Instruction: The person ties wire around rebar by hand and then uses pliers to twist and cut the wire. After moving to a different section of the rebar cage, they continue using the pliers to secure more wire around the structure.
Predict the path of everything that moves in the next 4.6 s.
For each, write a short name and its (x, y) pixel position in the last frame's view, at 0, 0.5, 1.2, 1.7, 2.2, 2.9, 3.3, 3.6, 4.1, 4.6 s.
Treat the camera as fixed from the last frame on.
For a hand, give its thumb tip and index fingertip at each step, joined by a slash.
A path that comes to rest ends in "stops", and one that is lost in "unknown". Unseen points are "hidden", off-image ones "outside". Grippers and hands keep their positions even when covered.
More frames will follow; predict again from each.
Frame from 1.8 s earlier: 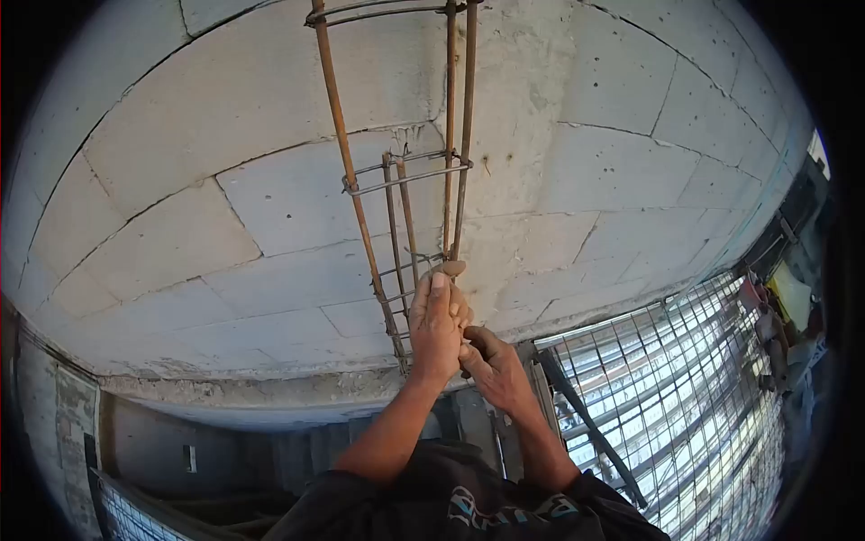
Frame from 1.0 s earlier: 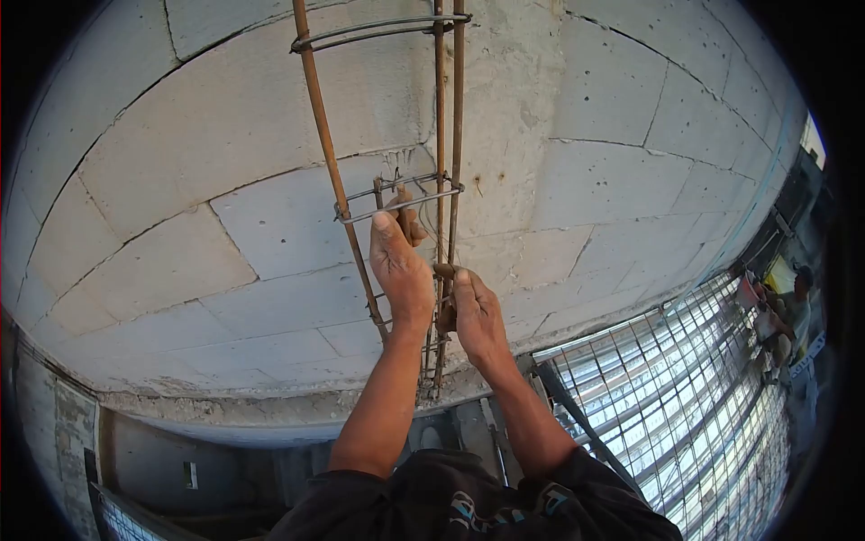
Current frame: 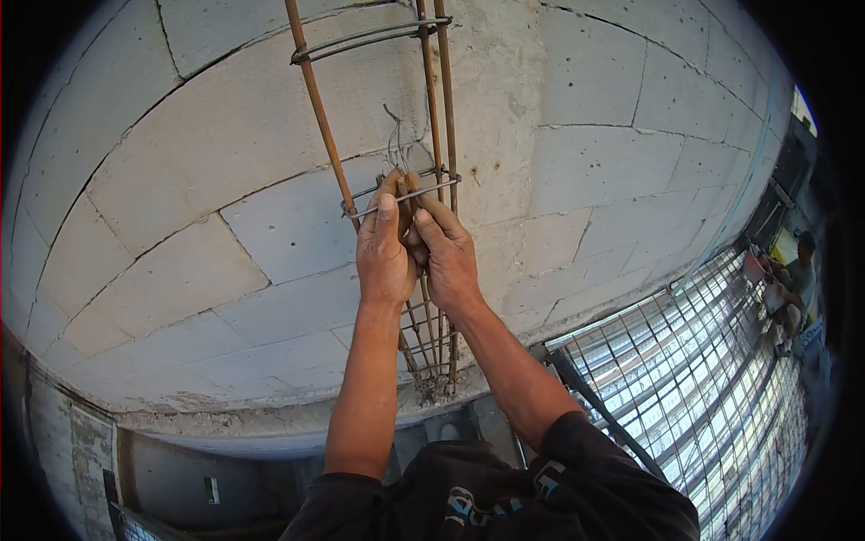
thin tie wire: (399, 151) (402, 190) (388, 168) (390, 167) (404, 181) (411, 196) stops
left hand: (383, 196)/(400, 175) (381, 198)/(394, 179) (376, 193)/(389, 164) (373, 195)/(393, 167) (372, 194)/(398, 177) (420, 203)/(428, 195) (434, 201)/(425, 197) (425, 200)/(408, 189) (422, 211)/(415, 194) (396, 225)/(409, 212)
right hand: (422, 212)/(412, 197) (436, 232)/(423, 225) (437, 191)/(430, 172) (458, 186)/(444, 175) (443, 190)/(442, 185) (442, 207)/(431, 189) (434, 205)/(436, 196) (425, 215)/(430, 208) (423, 215)/(424, 206) (420, 209)/(421, 208)

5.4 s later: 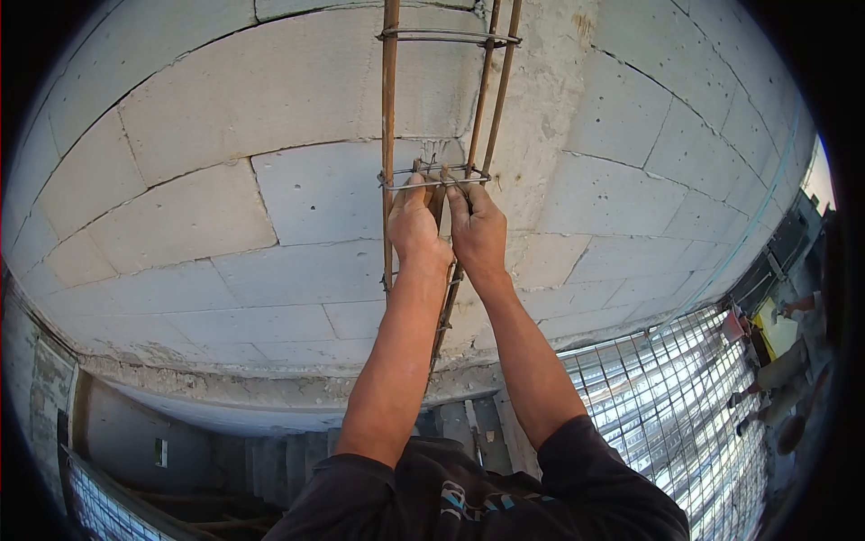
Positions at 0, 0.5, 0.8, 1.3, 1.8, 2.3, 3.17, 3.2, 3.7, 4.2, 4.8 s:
long-handled steel pliers: hidden hidden hidden hidden hidden hidden (506, 509) (506, 509) (506, 509) (488, 517) (517, 508)
thin tie wire: (438, 181) (452, 186) (460, 201) (459, 187) (459, 172) (454, 185) hidden hidden hidden hidden hidden
left hand: (415, 179)/(421, 173) (447, 212)/(439, 198) (456, 196)/(456, 187) (460, 184)/(455, 180) (446, 167)/(446, 162) (443, 183)/(425, 171) unknown
right hand: (454, 191)/(457, 193) (472, 210)/(464, 206) (451, 211)/(446, 210) (459, 225)/(463, 213) (477, 167)/(484, 168) (471, 191)/(471, 217) unknown

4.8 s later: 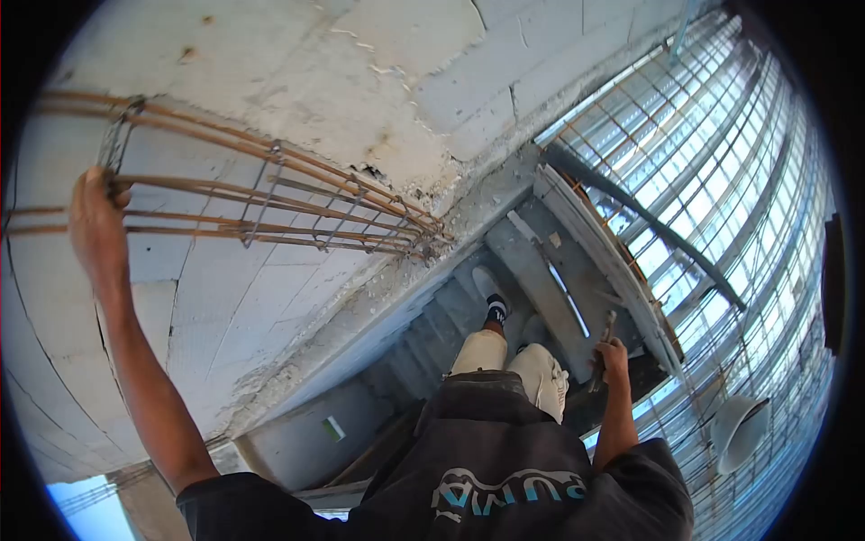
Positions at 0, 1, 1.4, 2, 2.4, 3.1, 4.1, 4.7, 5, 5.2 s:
long-handled steel pliers: (604, 345) (173, 188) (144, 190) (169, 140) (164, 243) (159, 253) (157, 235) (177, 199) (176, 235) (161, 228)
thin tie wire: hidden (111, 178) (108, 175) hidden hidden hidden hidden (109, 181) (98, 198) (89, 206)
left hand: (95, 173)/(111, 171) (87, 184)/(109, 162) (89, 181)/(112, 164) (83, 186)/(106, 177) (81, 189)/(105, 180) (83, 185)/(108, 178) (84, 183)/(107, 174) (89, 185)/(111, 168) stops
right hand: (598, 343)/(601, 343) (196, 264)/(167, 204) (155, 253)/(148, 214) (163, 189)/(192, 123) (158, 319)/(188, 296) (154, 316)/(192, 318) (171, 323)/(211, 293) (178, 258)/(235, 242) (171, 229)/(190, 287) (170, 238)/(173, 299)

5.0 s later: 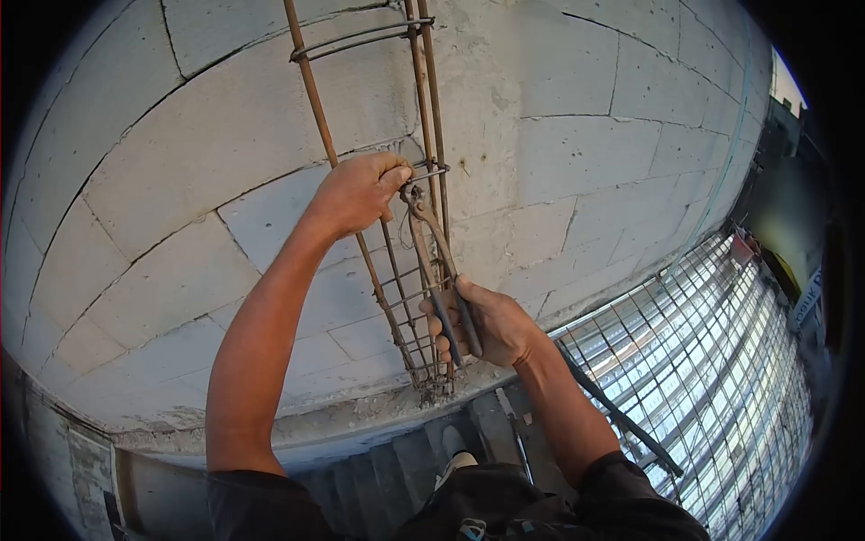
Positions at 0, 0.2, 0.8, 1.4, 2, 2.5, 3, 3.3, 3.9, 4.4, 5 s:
long-handled steel pliers: (438, 268) (449, 258) (452, 258) (459, 267) (457, 263) (470, 284) (495, 417) (493, 404) (486, 381) (483, 380) (474, 352)
thin tie wire: (407, 188) (410, 187) (411, 185) (408, 192) (418, 188) (422, 208) (456, 385) (462, 387) (472, 390) (465, 376) (445, 354)
left hand: (407, 170)/(402, 180) (407, 172)/(404, 176) (395, 167)/(388, 144) (408, 229)/(433, 236) (423, 226)/(418, 262) (429, 217)/(447, 230) (447, 380)/(458, 392) (398, 343)/(416, 345) (463, 382)/(474, 380) (458, 373)/(467, 372) (434, 351)/(431, 347)
right hand: (467, 266)/(425, 304) (472, 271)/(430, 301) (490, 269)/(447, 294) (492, 286)/(453, 294) (490, 273)/(469, 306) (489, 291)/(456, 313) (529, 428)/(499, 431) (507, 432)/(496, 427) (472, 399)/(472, 394) (474, 377)/(470, 380) (458, 359)/(460, 361)

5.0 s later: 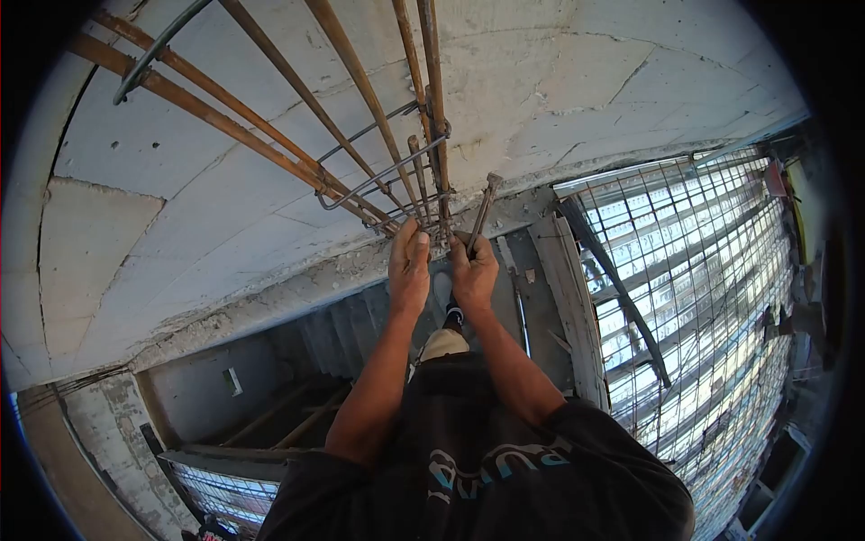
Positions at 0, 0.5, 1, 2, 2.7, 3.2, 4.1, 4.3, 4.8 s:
long-handled steel pliers: (477, 230) (447, 207) (448, 199) (444, 215) (439, 224) (438, 220) (463, 285) (450, 272) (445, 266)
thin tie wire: (435, 233) (419, 215) stops
left hand: (419, 234)/(415, 220) (396, 214)/(411, 188) (382, 210)/(407, 192) (403, 205)/(411, 200) stops
right hand: (454, 240)/(456, 241) (428, 220)/(433, 218) (425, 212)/(428, 212) (418, 222)/(416, 220) (421, 220)/(417, 216) (422, 211)/(420, 215) (462, 310)/(449, 288) (458, 303)/(438, 278) (446, 305)/(427, 275)

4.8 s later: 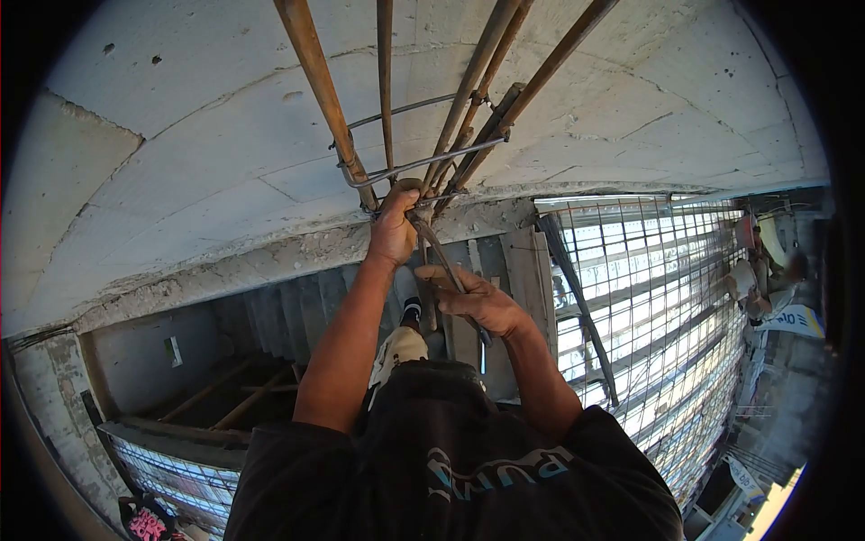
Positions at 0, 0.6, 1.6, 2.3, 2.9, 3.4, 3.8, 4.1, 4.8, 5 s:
long-handled steel pliers: (446, 268) (452, 265) (452, 268) (448, 272) (445, 274) (449, 272) (448, 269) (452, 275) (456, 325) (476, 322)
left hand: (409, 193)/(421, 186) (410, 191)/(420, 185) (409, 194)/(417, 187) (405, 181)/(416, 182) (407, 182)/(419, 187) (405, 186)/(419, 182) (407, 184)/(422, 181) (392, 238)/(399, 227) (353, 147)/(374, 159) (369, 136)/(383, 157)
right hand: (442, 309)/(423, 274) (449, 281)/(445, 277) (449, 289)/(463, 275) (451, 279)/(449, 300) (465, 277)/(441, 310) (466, 283)/(452, 308) (473, 274)/(448, 307) (466, 275)/(450, 306) (466, 355)/(455, 331) (479, 348)/(473, 319)

